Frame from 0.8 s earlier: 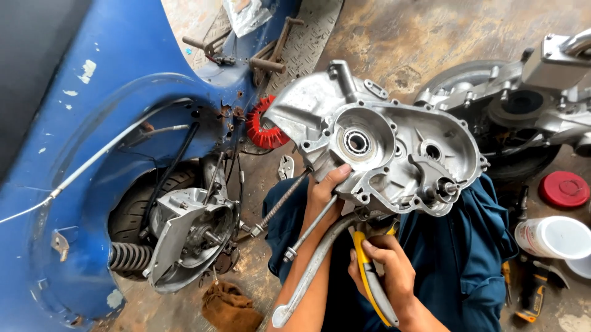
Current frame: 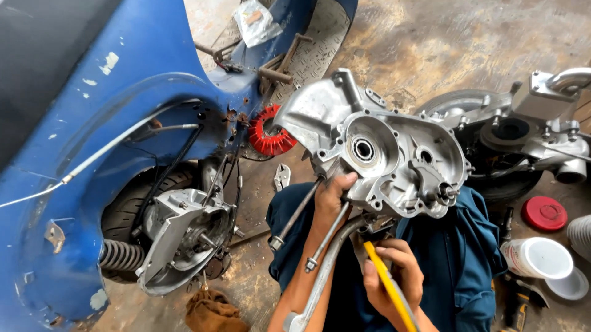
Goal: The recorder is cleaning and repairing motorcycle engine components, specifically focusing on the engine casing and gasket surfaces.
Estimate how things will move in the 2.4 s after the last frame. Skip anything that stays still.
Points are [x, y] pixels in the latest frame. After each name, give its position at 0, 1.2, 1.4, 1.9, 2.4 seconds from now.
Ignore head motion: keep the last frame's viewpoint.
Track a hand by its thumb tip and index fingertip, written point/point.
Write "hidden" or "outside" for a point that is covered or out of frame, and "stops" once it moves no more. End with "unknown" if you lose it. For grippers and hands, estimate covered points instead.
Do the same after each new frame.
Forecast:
yellow utility knife: [390, 286] [397, 269] [396, 272] [401, 277] [391, 278]
left hand: [348, 179]/[357, 175] [335, 176]/[343, 173] [335, 175]/[342, 172] [347, 182]/[344, 172] [334, 173]/[347, 170]
right hand: [369, 264]/[381, 250] [372, 249]/[383, 236] [369, 251]/[380, 237] [377, 253]/[384, 240] [365, 254]/[376, 242]

